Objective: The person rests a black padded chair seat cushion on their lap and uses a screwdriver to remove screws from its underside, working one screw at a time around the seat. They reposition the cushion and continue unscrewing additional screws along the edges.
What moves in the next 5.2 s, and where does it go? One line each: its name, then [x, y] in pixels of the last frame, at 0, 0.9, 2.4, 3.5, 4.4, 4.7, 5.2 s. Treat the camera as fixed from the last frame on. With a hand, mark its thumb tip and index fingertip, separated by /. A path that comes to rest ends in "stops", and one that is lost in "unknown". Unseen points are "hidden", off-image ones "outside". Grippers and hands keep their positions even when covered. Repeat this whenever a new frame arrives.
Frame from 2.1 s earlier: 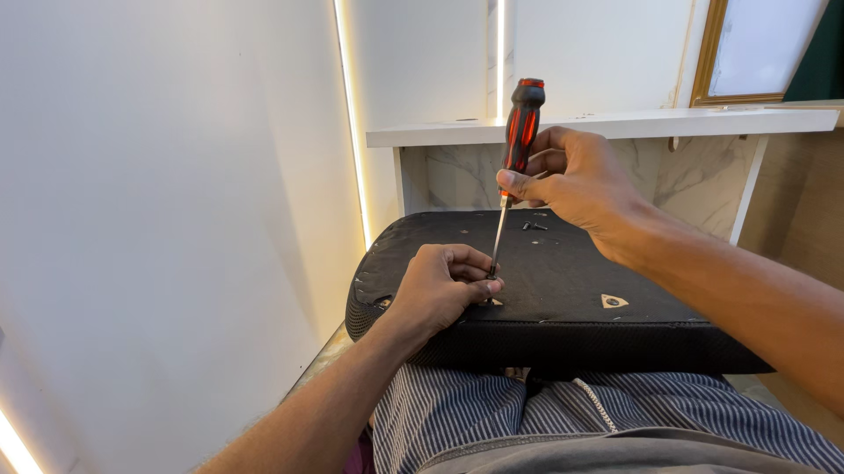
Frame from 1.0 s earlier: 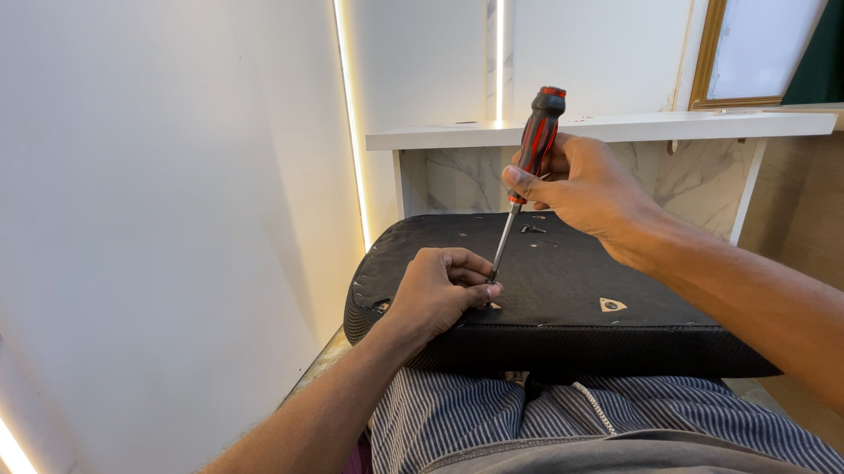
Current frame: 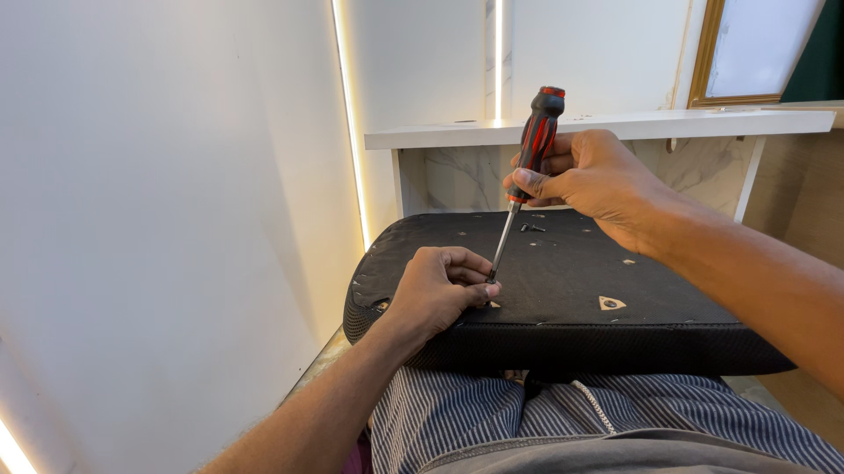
right hand: [514, 177]/[512, 172] [508, 183]/[508, 178] [509, 185]/[518, 180] [507, 175]/[519, 198] [507, 184]/[540, 181] [502, 179]/[501, 158] [522, 158]/[513, 150]

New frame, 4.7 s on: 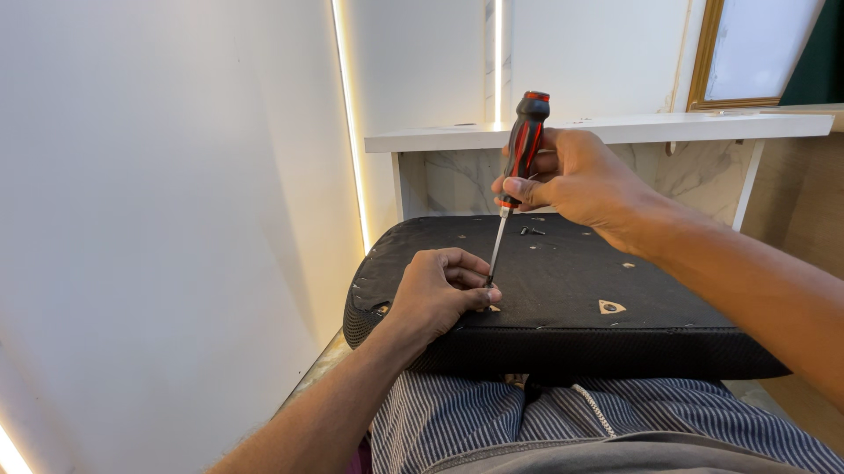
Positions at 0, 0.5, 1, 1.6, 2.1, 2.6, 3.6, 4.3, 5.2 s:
right hand: [501, 181]/[500, 160] [520, 160]/[511, 152] [504, 185]/[507, 169] [508, 192]/[529, 192] [502, 186]/[516, 192] [501, 176]/[498, 165] [507, 173]/[499, 161] [511, 188]/[527, 181] [511, 188]/[531, 186]

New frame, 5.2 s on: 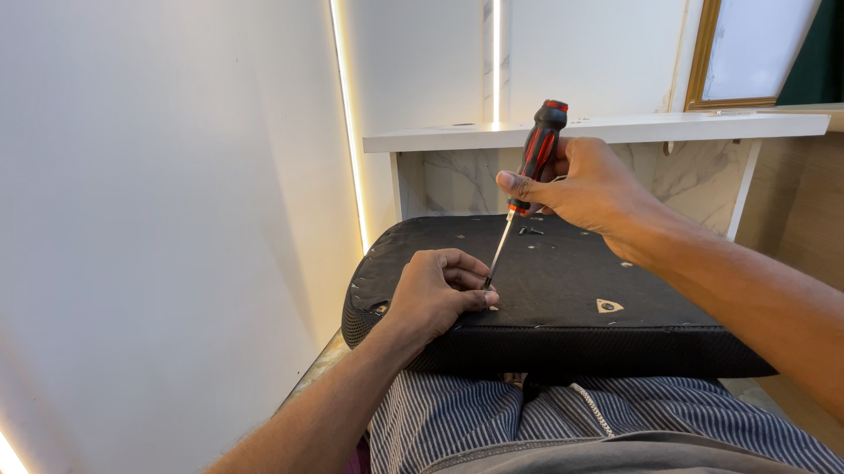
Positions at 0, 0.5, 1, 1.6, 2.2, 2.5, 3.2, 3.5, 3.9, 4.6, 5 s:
red and black screwdriver: [525, 187] [524, 188] [525, 188] [521, 188] [523, 190] [515, 188] [521, 190] [518, 189] [517, 188] [508, 189] [517, 190]
right hand: [510, 187]/[530, 186] [510, 196]/[528, 201] [506, 189]/[514, 197] [511, 189]/[508, 183] [514, 194]/[535, 189] [503, 195]/[520, 186] [505, 183]/[504, 171] [500, 198]/[526, 194] [505, 195]/[526, 193] [508, 187]/[498, 178] [501, 195]/[513, 194]

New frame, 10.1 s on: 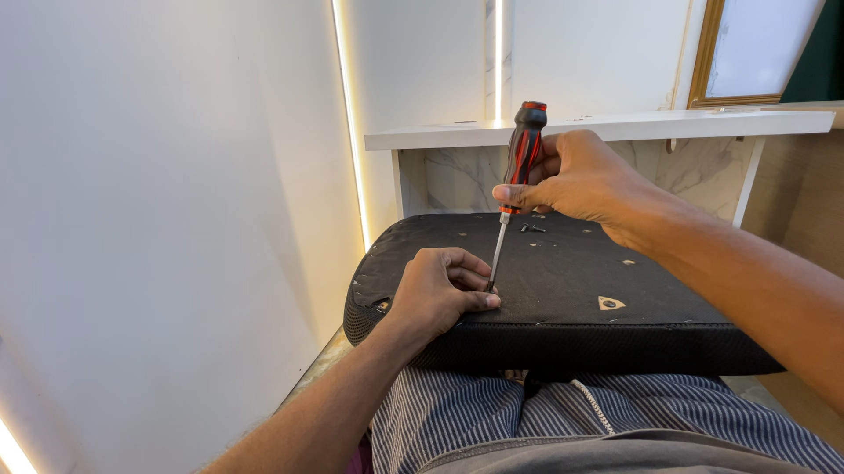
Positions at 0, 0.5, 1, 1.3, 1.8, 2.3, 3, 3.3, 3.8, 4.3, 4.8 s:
right hand: [505, 198]/[522, 190] [502, 197]/[526, 185] [503, 189]/[534, 189] [507, 196]/[524, 175] [509, 189]/[505, 172] [512, 185]/[526, 190] [509, 175]/[499, 173] [508, 191]/[526, 188] [506, 185]/[516, 188] [500, 195]/[518, 182] [497, 184]/[498, 174]

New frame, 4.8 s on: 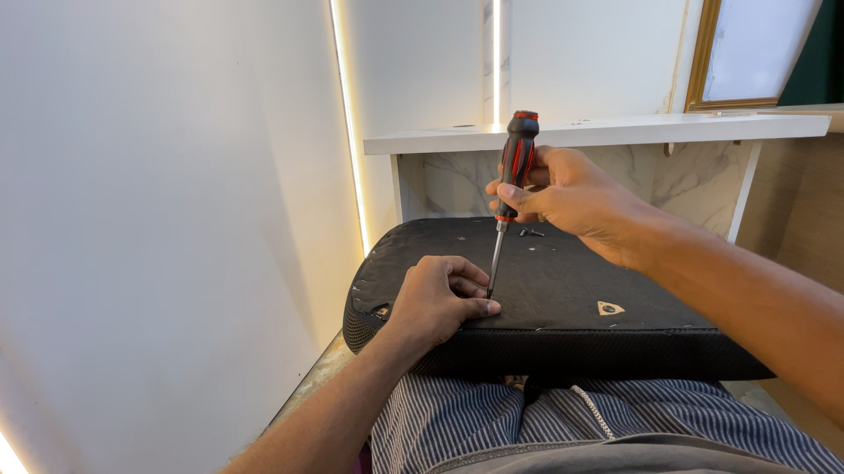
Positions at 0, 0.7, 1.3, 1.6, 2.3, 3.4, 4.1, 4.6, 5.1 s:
right hand: [495, 187]/[496, 177] [490, 196]/[517, 176] [502, 193]/[519, 192] [497, 199]/[522, 184] [494, 184]/[492, 166] [507, 198]/[527, 185] [505, 185]/[509, 195] [500, 180]/[495, 167] [507, 187]/[497, 185]

